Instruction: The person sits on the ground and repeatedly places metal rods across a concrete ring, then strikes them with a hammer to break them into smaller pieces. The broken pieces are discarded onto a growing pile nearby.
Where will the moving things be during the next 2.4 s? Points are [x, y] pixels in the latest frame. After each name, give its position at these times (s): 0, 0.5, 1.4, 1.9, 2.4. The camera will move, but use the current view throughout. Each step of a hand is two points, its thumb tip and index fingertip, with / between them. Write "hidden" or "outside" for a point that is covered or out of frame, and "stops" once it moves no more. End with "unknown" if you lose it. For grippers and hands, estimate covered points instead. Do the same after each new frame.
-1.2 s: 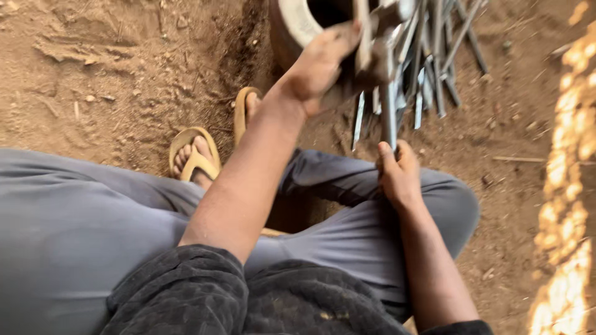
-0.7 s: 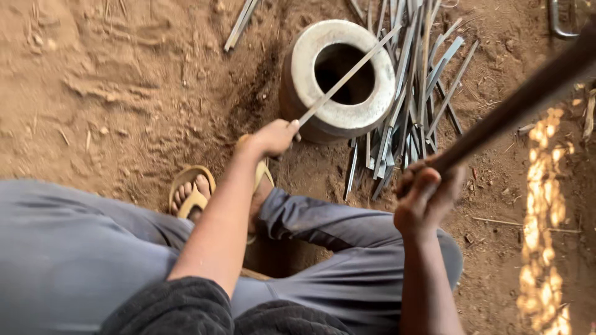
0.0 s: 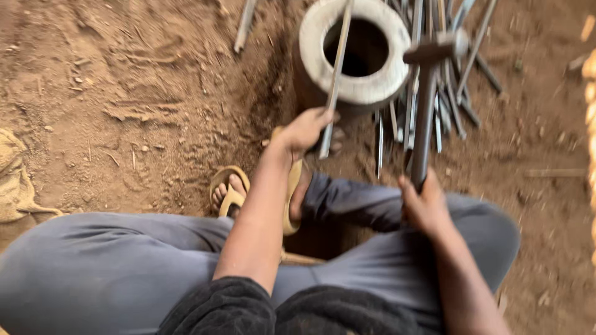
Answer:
metal-handled hammer: [426, 100] [388, 140] [407, 101] outside [484, 76]
square metal rod: [337, 73] [370, 85] [336, 98] [331, 91] [330, 89]
left hand: [330, 111]/[337, 120] [350, 72]/[377, 68] [285, 130]/[275, 150] [267, 136]/[265, 133] [256, 143]/[260, 135]
right hand: [402, 180]/[413, 177] [383, 192]/[397, 191] [405, 155]/[414, 154] outside [433, 151]/[433, 152]

